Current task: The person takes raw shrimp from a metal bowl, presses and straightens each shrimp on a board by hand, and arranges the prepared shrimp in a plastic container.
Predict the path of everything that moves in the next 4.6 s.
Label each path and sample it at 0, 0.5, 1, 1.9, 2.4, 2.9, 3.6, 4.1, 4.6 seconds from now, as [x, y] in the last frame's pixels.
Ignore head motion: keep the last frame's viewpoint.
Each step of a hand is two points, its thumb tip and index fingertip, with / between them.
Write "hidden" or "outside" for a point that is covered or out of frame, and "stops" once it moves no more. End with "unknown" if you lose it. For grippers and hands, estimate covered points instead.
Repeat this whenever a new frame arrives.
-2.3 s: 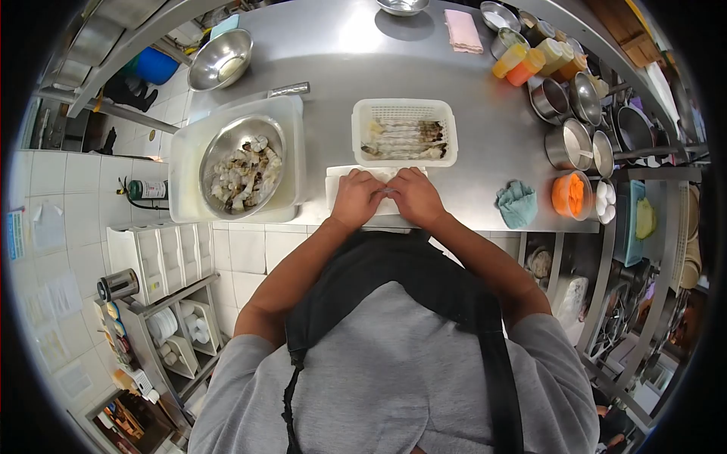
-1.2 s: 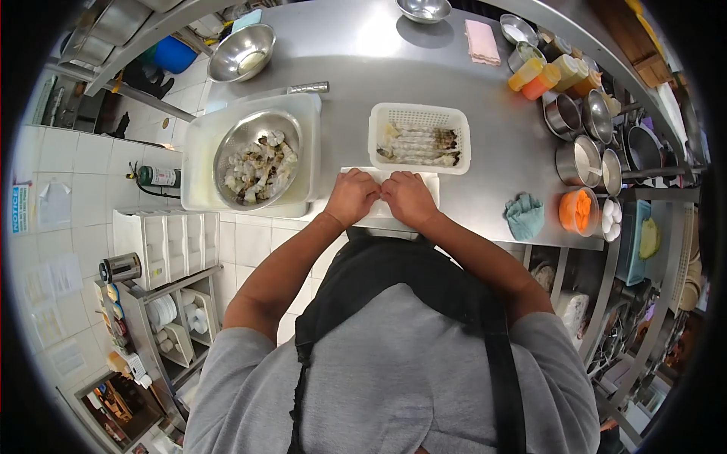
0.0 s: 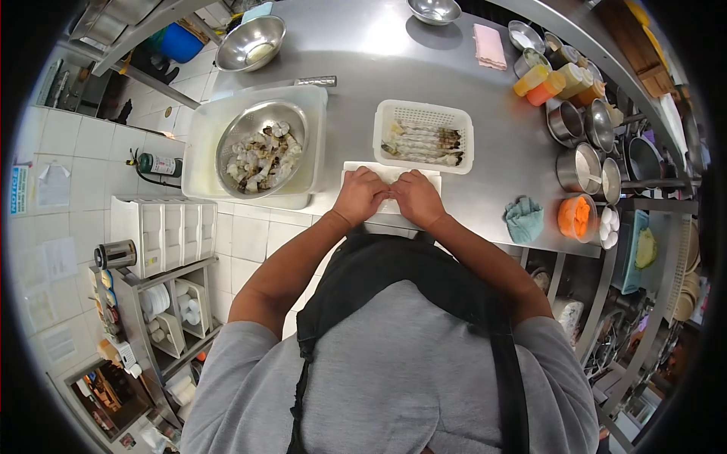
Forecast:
raw peeled shrimp: [391, 191] [394, 193] [395, 193] [391, 193] [419, 133] [422, 133] stops
left hand: [385, 197]/[386, 194] [370, 197]/[370, 191] [370, 196]/[369, 191] [368, 197]/[369, 191] [393, 144]/[393, 142] [390, 146]/[393, 148] [234, 119]/[234, 109] [244, 157]/[248, 146] [242, 149]/[244, 141]
right hand: [394, 196]/[394, 195] [416, 200]/[414, 190] [420, 199]/[422, 197] [413, 202]/[408, 191] [447, 154]/[441, 147] [447, 154]/[441, 154] [415, 167]/[416, 150] [452, 156]/[451, 140] [457, 170]/[457, 156]

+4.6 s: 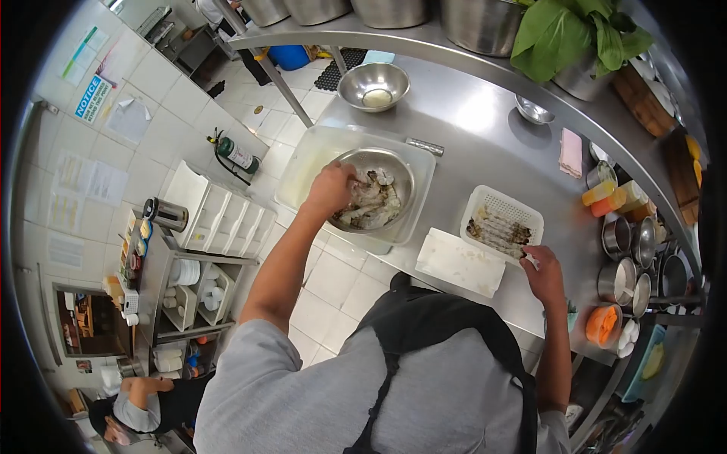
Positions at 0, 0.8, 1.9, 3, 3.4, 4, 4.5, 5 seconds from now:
raw peeled shrimp: [353, 185] [460, 264] [471, 267] [453, 264] [452, 264] [454, 265] [454, 265] [449, 265]
left hand: [349, 183]/[353, 176] [452, 269]/[457, 260] [465, 272]/[466, 271] [446, 266]/[449, 262] [445, 266]/[446, 263] [447, 265]/[450, 262] [447, 267]/[449, 263] [439, 263]/[441, 260]
right hand: [523, 262]/[526, 251] [470, 269]/[465, 263] [477, 276]/[474, 273] [456, 270]/[458, 264] [452, 268]/[455, 266] [454, 268]/[456, 266] [453, 269]/[455, 267] [443, 264]/[447, 263]

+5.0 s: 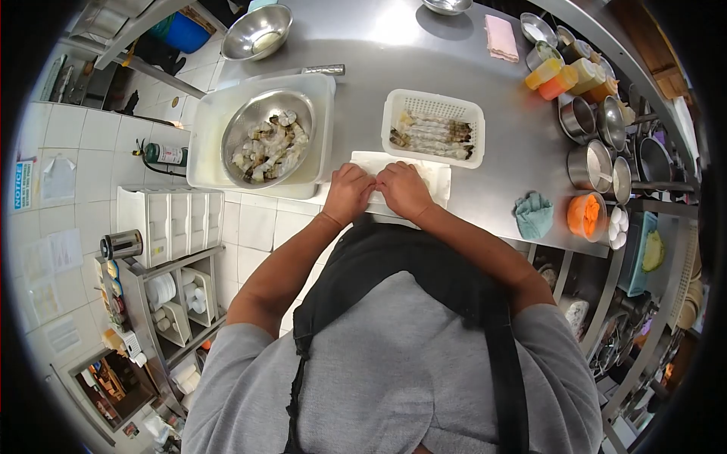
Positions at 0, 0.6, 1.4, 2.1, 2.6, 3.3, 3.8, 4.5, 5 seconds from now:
raw peeled shrimp: [383, 186] [401, 184] [396, 190] [426, 125] stops
raw peeled shrimp: hidden hidden hidden hidden hidden hidden [280, 139] [407, 176] [402, 178]
left hand: [373, 187]/[373, 183] [405, 191]/[405, 183] [368, 193]/[372, 188] [395, 132]/[399, 132] [368, 115]/[376, 108] [267, 143]/[263, 138] [280, 142]/[273, 138] [390, 179]/[385, 165] [385, 185]/[389, 171]
right hand: [378, 187]/[381, 185] [424, 192]/[422, 182] [423, 197]/[422, 191] [454, 138]/[451, 137] [447, 135]/[438, 130] [440, 146]/[437, 134] [440, 161]/[439, 148] [407, 186]/[405, 176] [415, 189]/[413, 171]

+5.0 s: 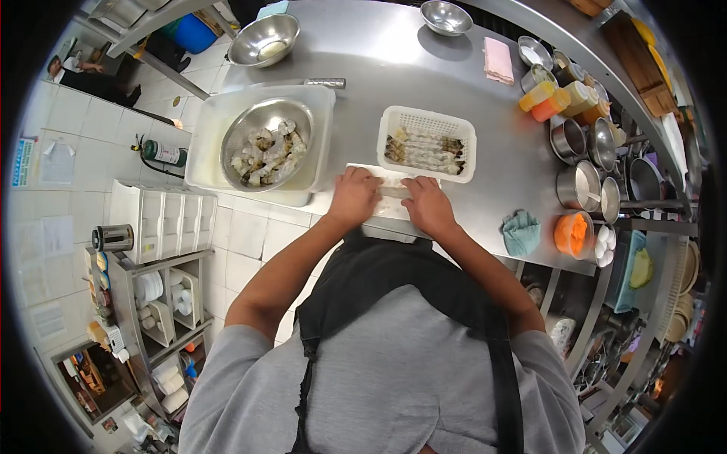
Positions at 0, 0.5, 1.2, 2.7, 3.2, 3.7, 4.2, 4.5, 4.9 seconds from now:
raw peeled shrimp: [394, 192] [397, 193] [399, 192] [395, 192] [382, 193] [379, 194] [375, 193] [376, 193] [392, 194]
left hand: [378, 197]/[382, 184] [396, 199]/[399, 189] [402, 197]/[399, 197] [395, 199]/[398, 194] [375, 198]/[376, 193] [373, 199]/[374, 196] [364, 198]/[365, 193] [361, 195]/[363, 193] [386, 203]/[386, 191]
right hand: [406, 202]/[405, 185] [407, 201]/[406, 192] [415, 201]/[411, 199] [406, 198]/[403, 195] [385, 200]/[388, 194] [383, 197]/[386, 196] [372, 197]/[374, 195] [373, 200]/[373, 196] [411, 203]/[412, 193]

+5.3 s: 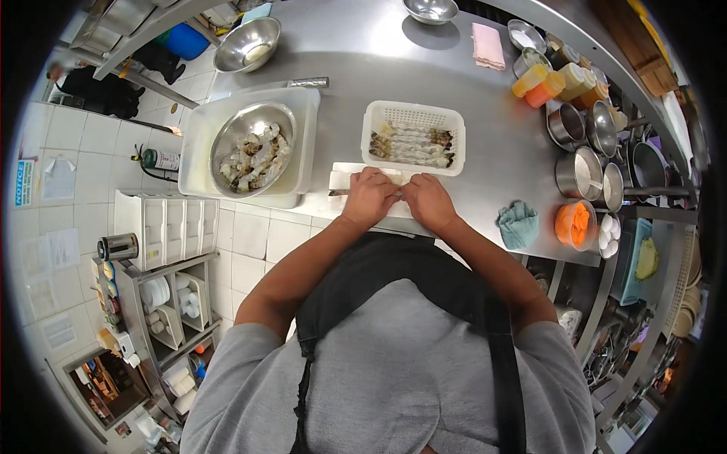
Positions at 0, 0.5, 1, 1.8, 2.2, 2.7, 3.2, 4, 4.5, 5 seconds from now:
raw peeled shrimp: [384, 193] [380, 188] [413, 130] stops
raw peeled shrimp: hidden hidden hidden hidden hidden [250, 147] [257, 135] [376, 194] [387, 192] [389, 193]
left hand: [394, 204]/[396, 188] [353, 190]/[353, 188] [383, 137]/[386, 137] [227, 128]/[225, 117] [214, 143]/[208, 131] [240, 145]/[239, 137] [257, 144]/[249, 136] [375, 198]/[376, 187] [382, 196]/[383, 196] [382, 199]/[385, 189]
right hand: [406, 201]/[405, 193] [414, 194]/[412, 188] [444, 142]/[438, 141] [429, 145]/[421, 133] [417, 135]/[414, 120] [437, 159]/[436, 146] [418, 168]/[417, 153] [388, 200]/[385, 191] [396, 198]/[394, 197] [400, 199]/[398, 191]

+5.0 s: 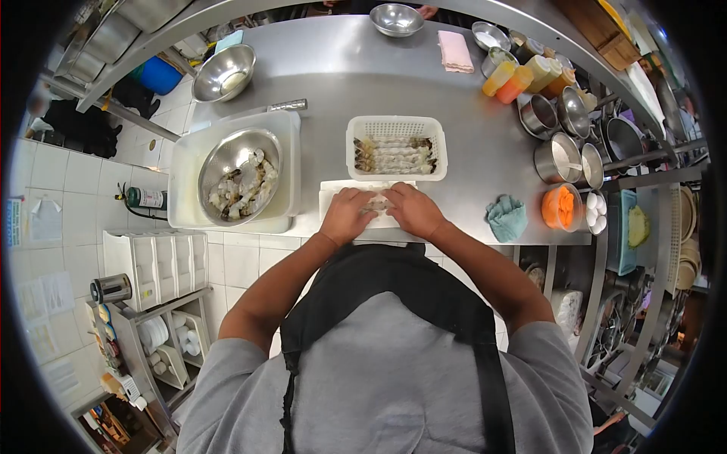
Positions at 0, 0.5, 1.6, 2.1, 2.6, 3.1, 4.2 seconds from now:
raw peeled shrimp: [378, 205] [383, 204] [369, 204] [359, 205] [359, 205] [367, 206] [393, 140]
left hand: [372, 212]/[375, 202] [377, 210]/[378, 203] [367, 210]/[367, 207] [350, 209]/[351, 206] [349, 211]/[348, 209] [346, 212]/[346, 206] [368, 147]/[367, 145]
right hand: [390, 209]/[387, 202] [394, 209]/[393, 205] [373, 207]/[376, 206] [359, 211]/[359, 205] [359, 211]/[358, 207] [392, 209]/[391, 204] [421, 147]/[416, 146]

